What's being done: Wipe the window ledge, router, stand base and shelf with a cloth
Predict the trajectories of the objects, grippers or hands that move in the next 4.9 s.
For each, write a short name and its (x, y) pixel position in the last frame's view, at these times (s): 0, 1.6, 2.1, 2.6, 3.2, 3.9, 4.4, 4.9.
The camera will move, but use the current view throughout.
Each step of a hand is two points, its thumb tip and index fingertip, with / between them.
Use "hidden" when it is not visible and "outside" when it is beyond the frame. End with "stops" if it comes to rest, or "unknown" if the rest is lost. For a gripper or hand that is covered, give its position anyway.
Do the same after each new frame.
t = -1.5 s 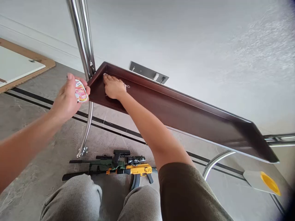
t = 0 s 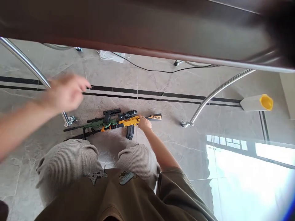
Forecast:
orange toy rifle: (130, 122) (153, 114) (221, 43) (197, 5) (230, 2) stops
green toy sniper rifle: (96, 125) (101, 120) (109, 78) outside outside outside outside hidden
black toy pistol: (111, 114) (96, 106) (111, 50) hidden outside outside outside outside
left hand: (90, 98)/(91, 97) (98, 129)/(107, 108) unknown
right hand: (139, 122)/(138, 115) (175, 122)/(175, 103) (247, 64)/(277, 18) (210, 37)/(221, 0) unknown

